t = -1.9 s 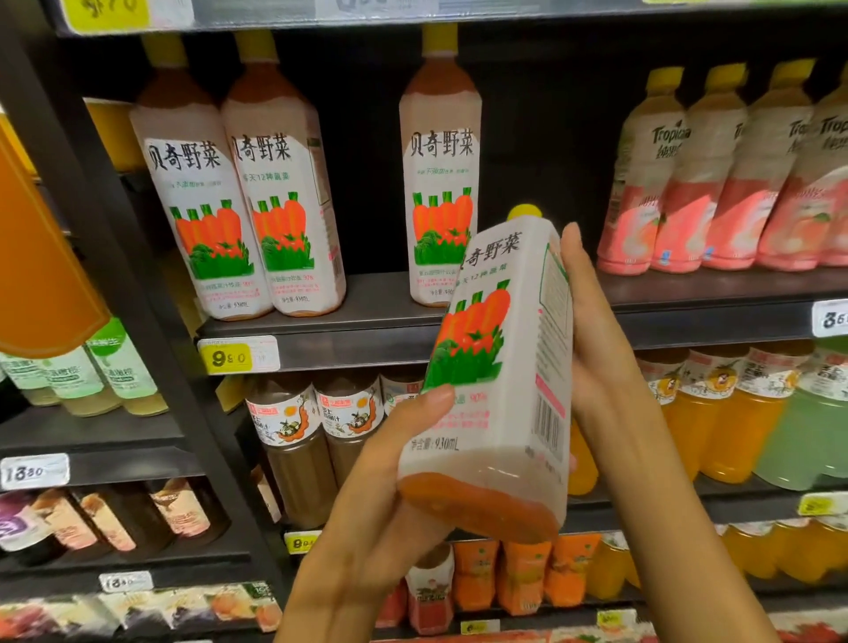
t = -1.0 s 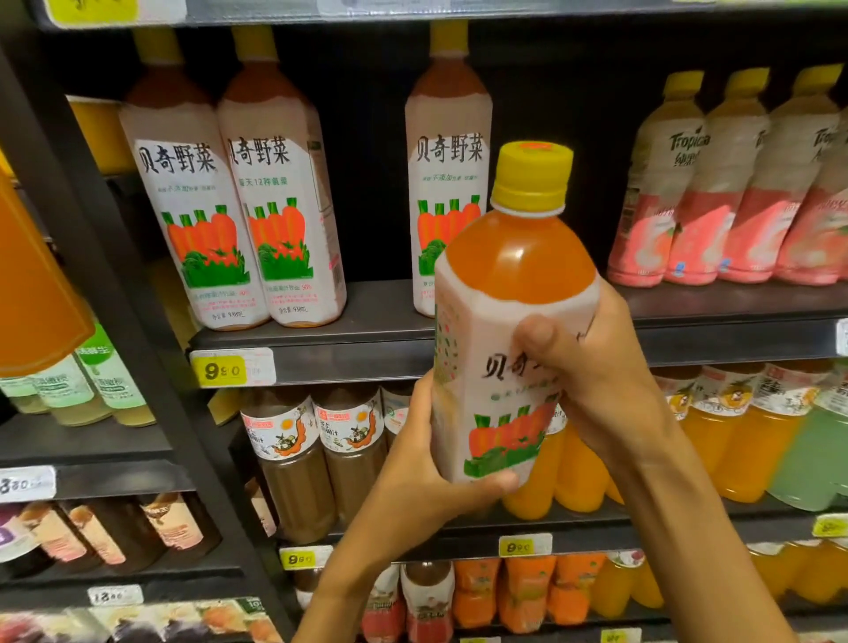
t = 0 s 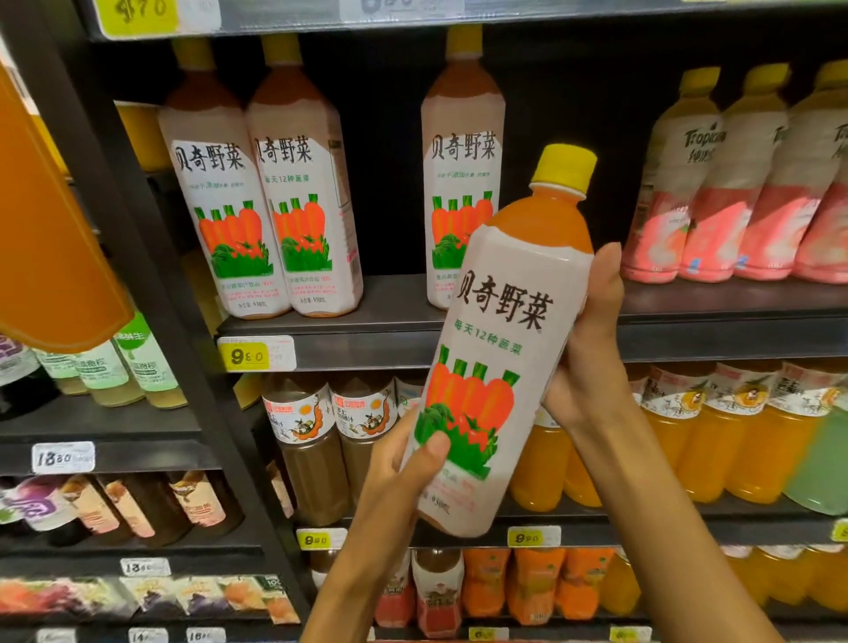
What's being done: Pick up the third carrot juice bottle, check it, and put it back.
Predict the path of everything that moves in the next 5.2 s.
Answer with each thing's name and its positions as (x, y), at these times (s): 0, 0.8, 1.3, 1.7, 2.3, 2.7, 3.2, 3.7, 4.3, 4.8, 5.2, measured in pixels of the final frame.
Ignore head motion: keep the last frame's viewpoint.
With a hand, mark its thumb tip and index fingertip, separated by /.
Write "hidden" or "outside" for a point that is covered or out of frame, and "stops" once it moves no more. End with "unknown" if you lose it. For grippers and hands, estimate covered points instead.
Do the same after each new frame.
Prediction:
carrot juice bottle with yellow cap: (500, 347) (502, 338) (491, 355) (484, 343) (494, 331) (494, 350) (510, 344) (487, 343) (388, 288) (383, 228) (379, 220)
left hand: (459, 449)/(468, 411) (475, 412)/(489, 391) (427, 378)/(477, 368) (456, 396)/(495, 386) (429, 382)/(478, 367) (453, 422)/(543, 403) (447, 364)/(498, 357) (433, 375)/(487, 393) (367, 335)/(400, 323) (367, 268)/(379, 259) (365, 262)/(374, 247)
right hand: (602, 250)/(502, 234) (511, 228)/(536, 198) (492, 244)/(489, 225) (567, 216)/(519, 219) (511, 211)/(511, 193) (582, 193)/(490, 195) (558, 195)/(516, 204) (508, 214)/(485, 201) (380, 159)/(387, 133) (386, 98)/(400, 79) (382, 95)/(399, 75)

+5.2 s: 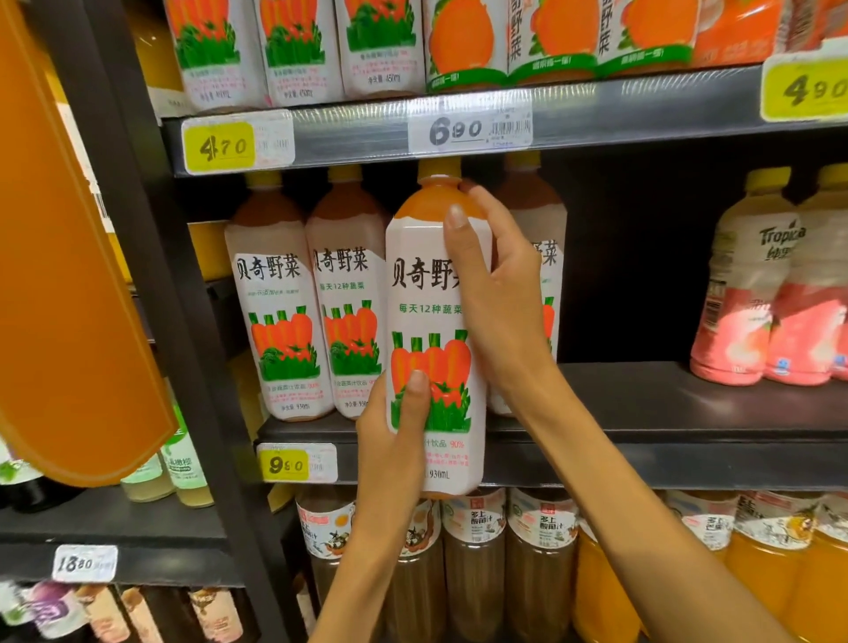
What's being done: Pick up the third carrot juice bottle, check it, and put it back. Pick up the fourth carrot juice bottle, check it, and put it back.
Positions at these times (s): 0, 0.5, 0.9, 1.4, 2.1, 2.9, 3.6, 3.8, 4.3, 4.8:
carrot juice bottle with yellow cap: (437, 331) (433, 320) (436, 321) (434, 314) (447, 301) (433, 302) stops
carrot juice bottle with yellow cap: (543, 259) (543, 259) (543, 259) (543, 259) (543, 259) (543, 259) (571, 328) (602, 381) (713, 546) outside
left hand: (423, 380)/(429, 355) (421, 362)/(426, 335) (426, 363)/(427, 333) (422, 355)/(421, 326) (459, 399)/(404, 348) (452, 412)/(407, 346) (559, 422)/(506, 367) (587, 456)/(546, 410) (612, 594)/(610, 527) (620, 634)/(653, 632)
right hand: (447, 215)/(459, 190) (435, 200)/(447, 178) (440, 209)/(450, 183) (434, 199)/(436, 201) (449, 217)/(475, 184) (458, 238)/(521, 192) (547, 228)/(525, 252) (570, 272)/(535, 296) (622, 303)/(634, 353) (770, 374)/(644, 372)

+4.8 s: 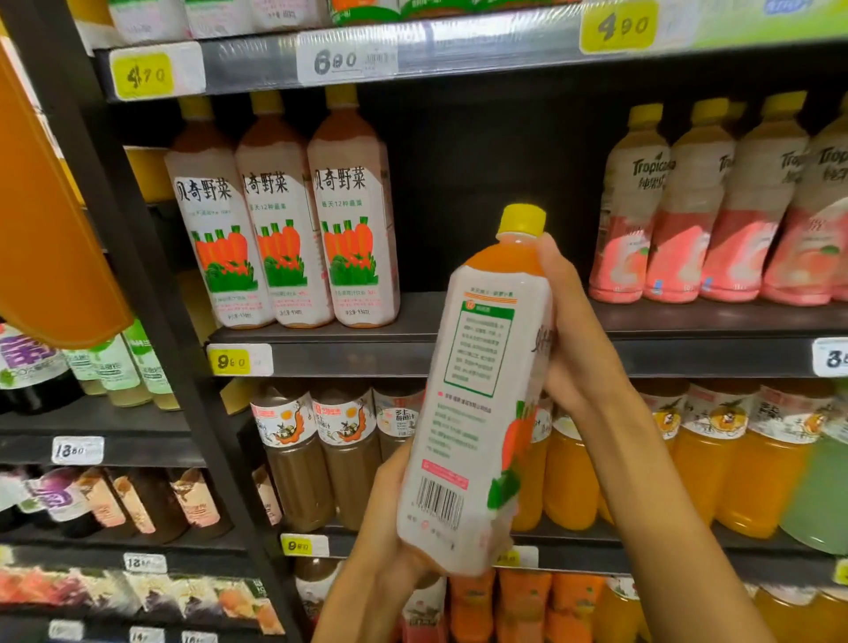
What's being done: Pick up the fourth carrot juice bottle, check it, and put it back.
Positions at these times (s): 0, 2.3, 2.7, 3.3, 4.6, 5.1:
carrot juice bottle with yellow cap: (481, 395) hidden hidden (584, 514) (558, 490) (547, 523)

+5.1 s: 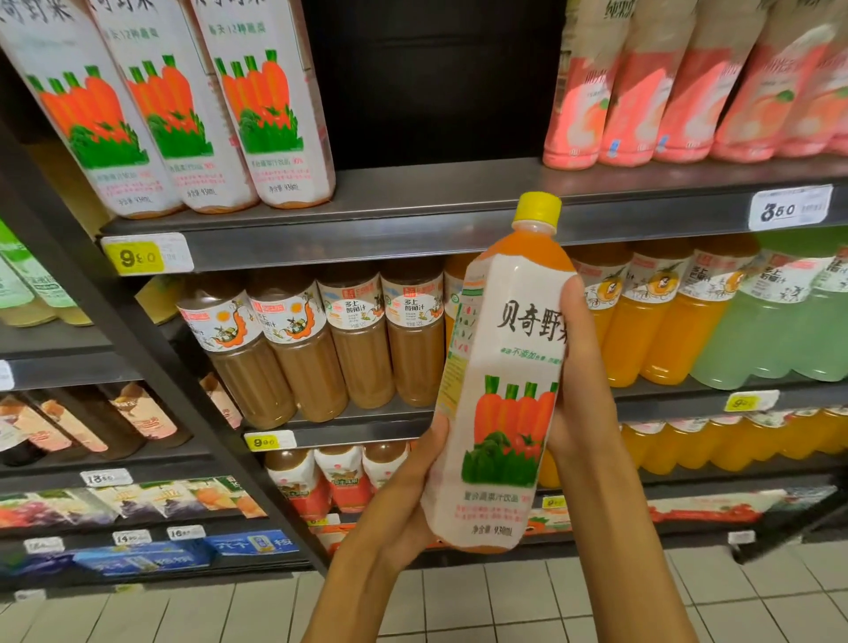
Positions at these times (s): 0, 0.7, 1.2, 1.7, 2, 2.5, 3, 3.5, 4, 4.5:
carrot juice bottle with yellow cap: (501, 381) (498, 372) (498, 349) (511, 368) (493, 333) (503, 348) (495, 329) (475, 323) (481, 302) (472, 324)
left hand: (460, 434)/(493, 410) (436, 394)/(468, 399) (461, 382)/(468, 368) (462, 380)/(492, 376) (442, 373)/(475, 374) (450, 381)/(493, 385) (471, 388)/(475, 357) (480, 421)/(452, 343) (475, 409)/(450, 337) (445, 383)/(456, 366)
right hand: (556, 290)/(502, 286) (569, 282)/(513, 284) (555, 260)/(510, 264) (559, 279)/(508, 279) (519, 274)/(510, 254) (576, 253)/(508, 256) (517, 226)/(490, 240) (498, 279)/(471, 239) (499, 282)/(470, 219) (527, 226)/(476, 220)

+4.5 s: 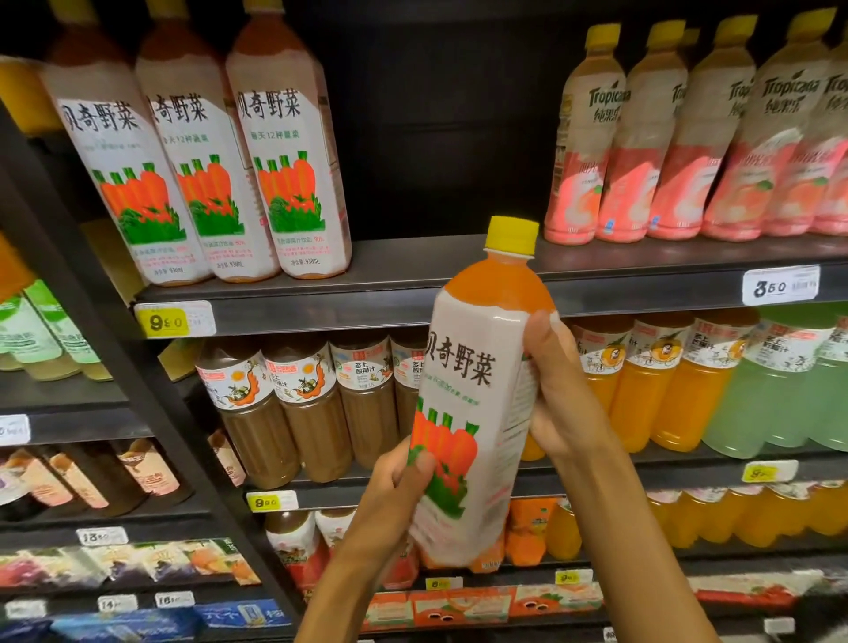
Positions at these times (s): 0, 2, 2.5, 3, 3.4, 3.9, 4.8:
carrot juice bottle with yellow cap: (477, 398) (489, 383) (486, 379) (483, 375) (486, 367) (477, 346) (463, 334)
left hand: (451, 457)/(462, 434) (439, 489)/(492, 425) unknown
right hand: (526, 318)/(481, 300) (499, 267)/(465, 276) unknown

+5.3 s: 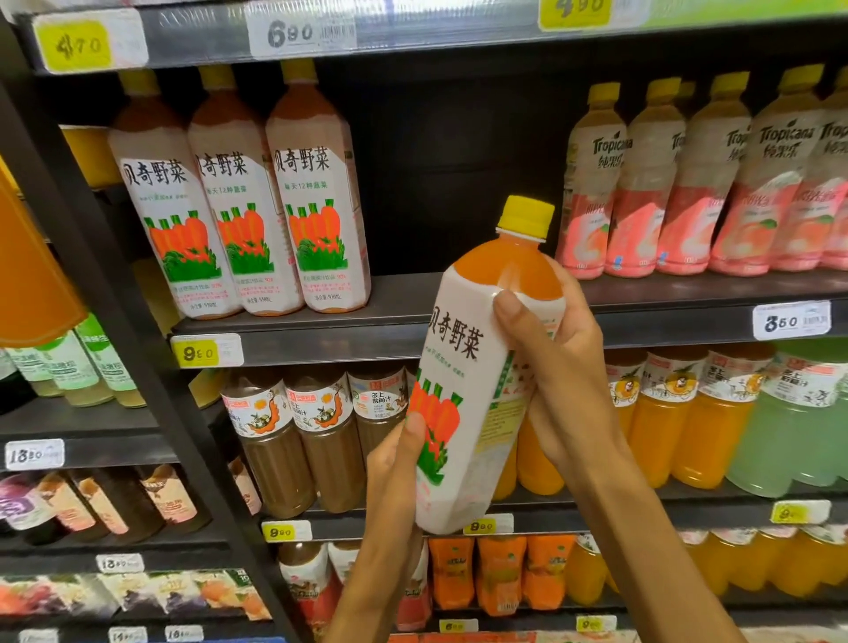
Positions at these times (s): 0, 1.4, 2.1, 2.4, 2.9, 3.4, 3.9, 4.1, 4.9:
carrot juice bottle with yellow cap: (478, 371) (477, 400) (465, 311) (448, 245) (439, 211) (430, 198) (415, 195) (407, 195) (387, 198)
left hand: (435, 407)/(461, 405) (446, 422)/(477, 410) (430, 320)/(471, 313) (424, 256)/(463, 261) (421, 233)/(437, 226) (424, 229)/(425, 218) (437, 290)/(386, 234) (432, 296)/(380, 235) (396, 302)/(368, 258)
right hand: (496, 304)/(515, 252) (491, 290)/(488, 283) (468, 218)/(478, 217) (455, 163)/(457, 161) (442, 128)/(443, 129) (433, 141)/(424, 154) (421, 138)/(428, 126) (419, 146)/(400, 158) (398, 164)/(392, 177)

